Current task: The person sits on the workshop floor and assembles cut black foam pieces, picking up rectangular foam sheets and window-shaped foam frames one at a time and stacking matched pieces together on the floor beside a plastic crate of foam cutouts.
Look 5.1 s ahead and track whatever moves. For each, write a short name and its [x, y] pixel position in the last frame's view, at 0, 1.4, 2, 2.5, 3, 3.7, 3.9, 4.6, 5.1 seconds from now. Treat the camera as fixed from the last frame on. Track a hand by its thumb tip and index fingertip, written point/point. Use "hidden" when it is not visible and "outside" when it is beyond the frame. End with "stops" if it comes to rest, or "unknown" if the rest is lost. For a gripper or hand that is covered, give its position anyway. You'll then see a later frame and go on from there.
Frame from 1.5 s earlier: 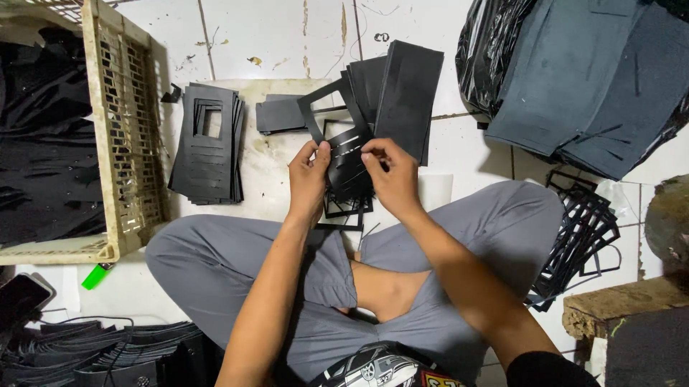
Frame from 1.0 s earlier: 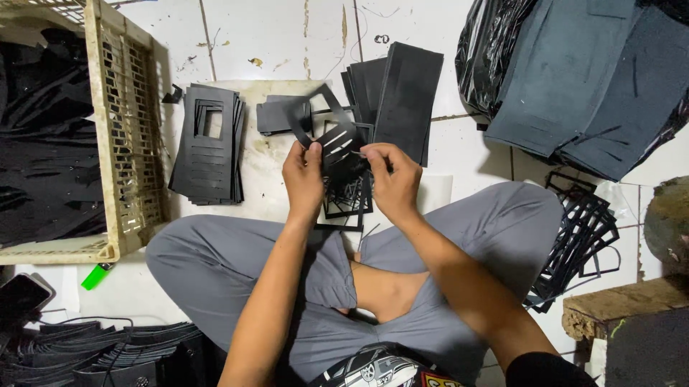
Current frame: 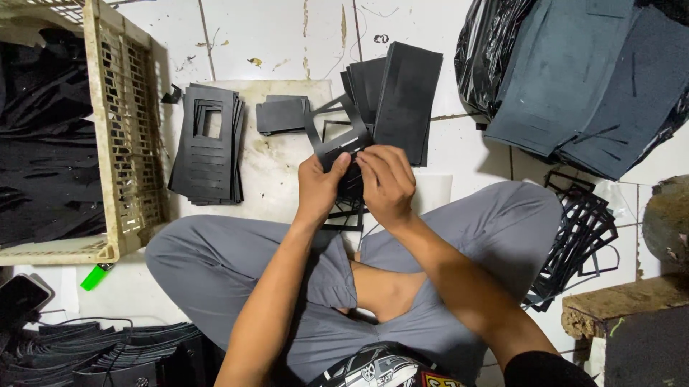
slotted black foam window frame: [340, 144] [325, 140] [337, 145] [333, 139] [326, 142] [327, 145] [314, 136] [333, 147] [320, 129]
left hand: [347, 155]/[348, 158] [326, 151]/[326, 151] [337, 151]/[344, 154] [348, 167]/[348, 158] [348, 153]/[344, 163] [331, 141]/[329, 144] [328, 142]/[324, 139] [348, 155]/[339, 144] [351, 156]/[342, 157]
right hand: [359, 151]/[357, 151] [341, 171]/[341, 171] [360, 149]/[359, 149] [354, 161]/[365, 153] [351, 160]/[356, 165] [381, 153]/[386, 154] [375, 165]/[367, 171] [361, 160]/[356, 157] [358, 158]/[360, 156]

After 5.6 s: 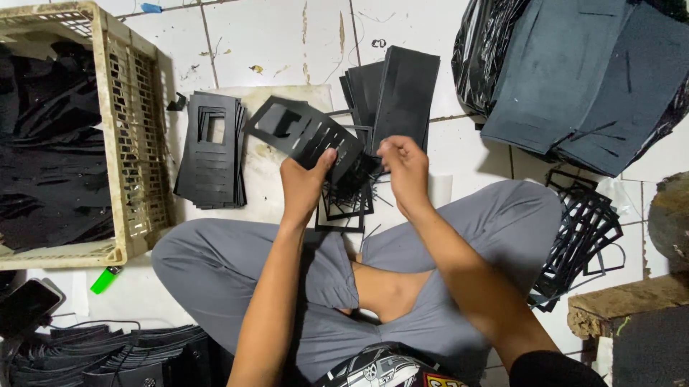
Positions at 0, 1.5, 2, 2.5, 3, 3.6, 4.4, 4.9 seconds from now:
slotted black foam window frame: [310, 135] [180, 153] [209, 145] hidden hidden hidden hidden hidden
stack of slotted foam window frames: [211, 152] [211, 152] [213, 151] [207, 150] [222, 163] [237, 159] [239, 157] [239, 154]
left hand: [333, 153]/[326, 149] [160, 175]/[156, 160] [194, 158]/[191, 157] [176, 154]/[187, 159] [203, 184]/[180, 129] [200, 180]/[195, 138] [196, 165]/[188, 133] [205, 161]/[193, 127]
right hand: [385, 145]/[383, 143] [229, 153]/[234, 132] [193, 155]/[232, 140] [200, 161]/[212, 147] [250, 177]/[233, 152] [267, 182]/[275, 146] [267, 176]/[275, 149] [273, 172]/[279, 151]

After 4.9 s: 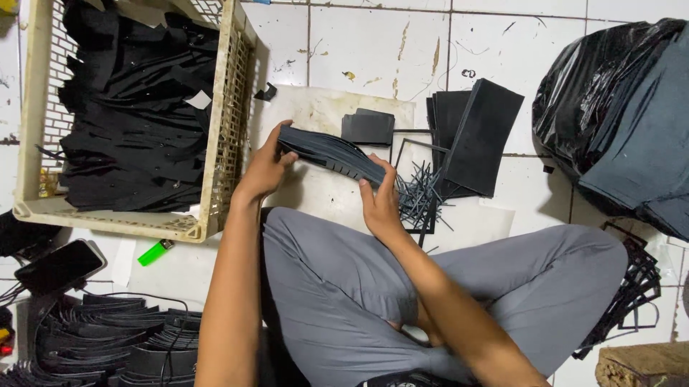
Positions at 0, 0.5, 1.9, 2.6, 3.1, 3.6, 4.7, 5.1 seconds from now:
stack of slotted foam window frames: [332, 155] [308, 159] [299, 141] [297, 146] stops
thin foam border offcuts: [415, 185] [415, 185] [415, 185] [415, 188] [417, 186] [425, 185] [418, 180] [431, 180]
left hand: [300, 156]/[295, 122] [287, 119]/[279, 100] [315, 153]/[277, 107] [389, 207]/[381, 204] [396, 187]/[387, 190] [400, 198]/[392, 198] [402, 200]/[391, 189] [407, 200]/[397, 190]
right hand: [364, 179]/[374, 160] [334, 199]/[341, 187] [416, 212]/[417, 202] [445, 217]/[443, 217] [439, 218]/[442, 220] [448, 210]/[454, 211] [436, 208]/[437, 208] [444, 208]/[448, 199]

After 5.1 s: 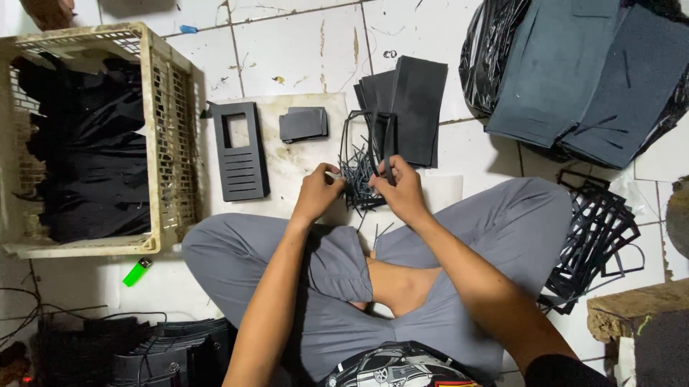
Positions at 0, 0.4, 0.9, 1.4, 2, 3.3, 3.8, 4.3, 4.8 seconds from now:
thin foam border offcuts: [367, 159] [355, 156] [359, 161] [424, 195] [595, 254] hidden hidden hidden hidden
left hand: [345, 181]/[337, 175] [330, 156]/[345, 170] [331, 165]/[335, 164] [335, 173]/[347, 169] [347, 180]/[350, 173] [329, 144]/[342, 124] [333, 144]/[340, 123] [338, 146]/[351, 136] [338, 152]/[351, 144]
right hand: [375, 182]/[377, 173] [376, 187]/[371, 157] [376, 180]/[372, 172] [457, 217]/[444, 200] [619, 280]/[664, 282] [384, 158]/[400, 134] [418, 152]/[445, 134] [423, 152]/[436, 143] [425, 150]/[434, 146]

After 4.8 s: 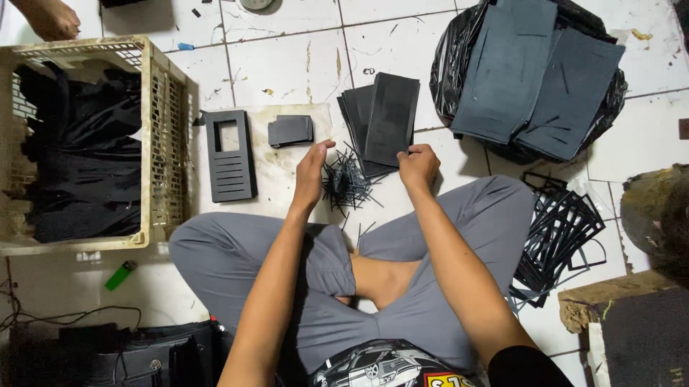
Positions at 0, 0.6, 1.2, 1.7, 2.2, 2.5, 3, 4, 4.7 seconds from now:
pre-cut black foam sheet: [392, 120] [392, 122] [343, 178] [354, 179] [355, 187] [357, 188] [365, 210] [353, 212] [353, 212]
small foam rectangle cutout: hidden hidden hidden hidden [354, 168] [362, 166] [321, 130] hidden hidden
left hand: [323, 146]/[334, 142] [340, 156]/[342, 154] [340, 161]/[339, 162] [338, 156]/[347, 161] [336, 156]/[347, 166] [349, 166]/[353, 182] [360, 179]/[360, 189] [248, 147]/[255, 130] [293, 136]/[287, 117]
right hand: [402, 153]/[411, 150] [411, 147]/[414, 149] [368, 221]/[366, 216] [372, 179]/[379, 154] [371, 169]/[369, 158] [362, 174]/[371, 169] [335, 121]/[326, 118] [283, 145]/[275, 123] [302, 135]/[298, 102]

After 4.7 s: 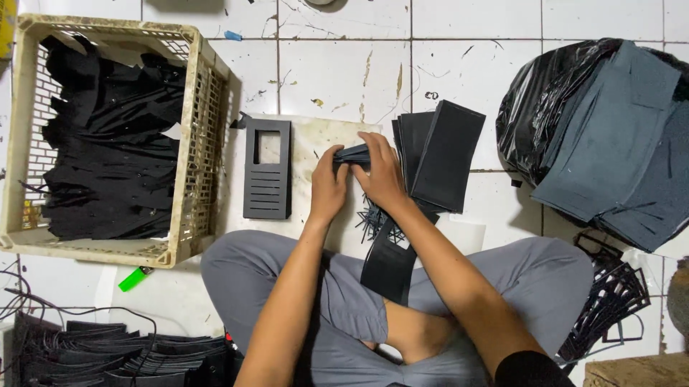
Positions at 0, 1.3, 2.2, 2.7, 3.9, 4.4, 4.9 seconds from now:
pre-cut black foam sheet: [395, 253] [395, 253] [395, 253] [395, 253] [407, 253] [410, 230] [405, 240]
stack of small foam rectangles: [352, 156] [352, 151] [313, 139] [312, 141] [329, 149] stops
left hand: [345, 167]/[342, 145] [341, 164]/[338, 142] [280, 159]/[274, 147] [280, 167]/[275, 154] [404, 233]/[404, 235] [408, 210]/[398, 212] [412, 212]/[407, 220]
right hand: [355, 166]/[358, 132] [364, 161]/[367, 134] [323, 143]/[329, 144] [330, 139]/[343, 146] [441, 226]/[446, 218] [443, 206]/[438, 211] [424, 218]/[421, 209]

